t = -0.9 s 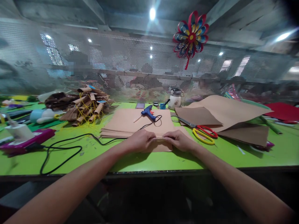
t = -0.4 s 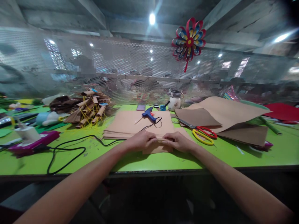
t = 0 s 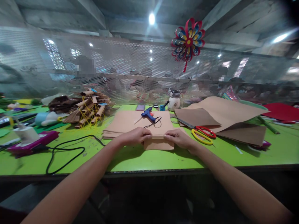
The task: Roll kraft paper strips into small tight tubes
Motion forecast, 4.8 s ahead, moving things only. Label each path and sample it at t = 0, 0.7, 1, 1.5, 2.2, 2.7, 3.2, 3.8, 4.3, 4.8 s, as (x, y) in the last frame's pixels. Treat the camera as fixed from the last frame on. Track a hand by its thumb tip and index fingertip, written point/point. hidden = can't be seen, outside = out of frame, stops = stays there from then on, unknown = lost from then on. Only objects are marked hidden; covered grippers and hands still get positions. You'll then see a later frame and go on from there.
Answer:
pleated kraft paper sheet: (159, 143) (161, 138) (151, 135) (154, 148) (153, 149) (153, 149) (155, 148) (153, 149) stops
left hand: (153, 137)/(150, 141) (152, 138)/(152, 143) (151, 140)/(157, 149) (152, 139)/(151, 142) (146, 144)/(149, 144) (150, 145)/(149, 145) (147, 144)/(147, 146) (146, 145)/(147, 147) (144, 148)/(146, 150) (154, 139)/(147, 144)
right hand: (166, 138)/(165, 141) (167, 142)/(158, 135) (154, 134)/(150, 132) (155, 143)/(156, 145) (157, 144)/(155, 144) (156, 144)/(156, 147) (162, 145)/(160, 146) (164, 146)/(163, 149) (162, 149)/(163, 151) (162, 149)/(162, 150)

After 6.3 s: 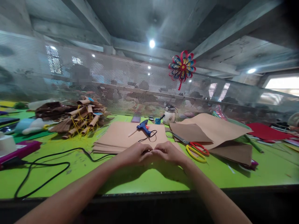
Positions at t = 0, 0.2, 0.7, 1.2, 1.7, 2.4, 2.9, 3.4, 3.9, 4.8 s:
pleated kraft paper sheet: (152, 155) (153, 154) (154, 157) (155, 154) (155, 153) (155, 155) (153, 153) (153, 150) (164, 152) (152, 162)
left hand: (154, 155)/(151, 157) (152, 153)/(149, 156) (153, 154)/(148, 161) (150, 152)/(149, 157) (150, 151)/(152, 157) (151, 152)/(145, 158) (148, 149)/(140, 155) (148, 146)/(142, 152) (150, 149)/(147, 156) (150, 146)/(148, 150)
right hand: (155, 152)/(156, 156) (158, 151)/(158, 154) (159, 151)/(160, 155) (161, 145)/(168, 152) (161, 146)/(164, 152) (161, 147)/(168, 154) (161, 148)/(162, 153) (162, 145)/(163, 150) (166, 157)/(157, 142) (157, 160)/(155, 161)

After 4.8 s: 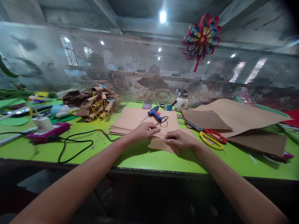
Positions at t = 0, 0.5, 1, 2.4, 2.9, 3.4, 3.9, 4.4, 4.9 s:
left hand: (160, 130)/(159, 133) (161, 143)/(160, 144) (162, 144)/(159, 143) (157, 146)/(158, 148) (158, 145)/(158, 145) (161, 143)/(158, 144) (160, 142)/(158, 143) (160, 142)/(158, 144) (156, 146)/(161, 145)
right hand: (167, 142)/(166, 144) (162, 143)/(161, 145) (163, 144)/(162, 144) (176, 146)/(173, 149) (173, 146)/(169, 146) (173, 145)/(169, 144) (172, 143)/(167, 142) (173, 144)/(171, 145) (171, 146)/(171, 146)

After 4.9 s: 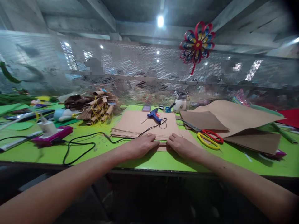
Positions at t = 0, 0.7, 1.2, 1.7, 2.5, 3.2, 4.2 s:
pleated kraft paper sheet: (162, 147) (163, 146) (164, 147) (163, 148) (166, 143) (165, 143) (160, 139)
left hand: (155, 147)/(160, 146) (159, 140)/(156, 144) (160, 147)/(158, 145) (162, 149)/(157, 148) (162, 143)/(160, 145) (163, 142)/(159, 145) (156, 139)/(155, 141)
right hand: (170, 146)/(170, 147) (171, 149)/(170, 150) (171, 145)/(169, 145) (168, 148)/(169, 149) (171, 146)/(171, 143) (168, 145)/(167, 145) (167, 137)/(168, 142)

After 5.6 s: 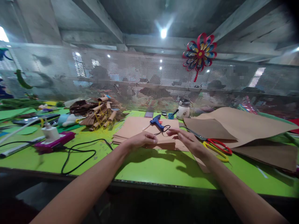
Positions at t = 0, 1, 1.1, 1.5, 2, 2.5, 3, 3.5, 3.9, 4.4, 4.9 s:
pleated kraft paper sheet: (165, 144) (176, 159) (177, 159) (174, 142) (167, 157) (161, 158) (165, 159) stops
left hand: (158, 143)/(157, 147) (165, 154)/(167, 155) (164, 154)/(168, 154) (164, 154)/(171, 153) (161, 133)/(163, 137) (160, 155)/(159, 156) (164, 156)/(163, 156) (165, 157)/(163, 155) (165, 157)/(164, 156) (165, 158)/(162, 158) (159, 158)/(161, 159)
right hand: (178, 137)/(170, 132) (172, 159)/(165, 153) (172, 159)/(165, 153) (175, 149)/(170, 148) (170, 157)/(173, 157) (172, 156)/(168, 159) (167, 157)/(167, 158) (170, 158)/(168, 158) (168, 158)/(166, 158) (169, 158)/(169, 158) (173, 159)/(170, 160)

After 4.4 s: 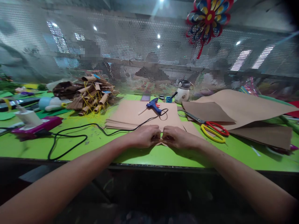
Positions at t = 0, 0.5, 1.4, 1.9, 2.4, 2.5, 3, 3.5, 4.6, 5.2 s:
pleated kraft paper sheet: (161, 142) (161, 142) (164, 142) (162, 142) (164, 142) (163, 143) (163, 142) (164, 143) (168, 128) (167, 126)
left hand: (161, 142)/(158, 142) (155, 141)/(157, 142) (144, 142)/(154, 145) (149, 143)/(153, 145) (162, 140)/(157, 141) (162, 140)/(158, 140) (152, 144)/(156, 145) (156, 146)/(159, 146) (168, 130)/(162, 135) (166, 125)/(166, 130)
right hand: (165, 141)/(166, 141) (169, 142)/(166, 143) (181, 142)/(175, 147) (176, 143)/(172, 145) (167, 143)/(171, 143) (165, 142)/(170, 142) (177, 145)/(171, 144) (176, 145)/(171, 145) (179, 131)/(170, 121) (164, 121)/(166, 124)

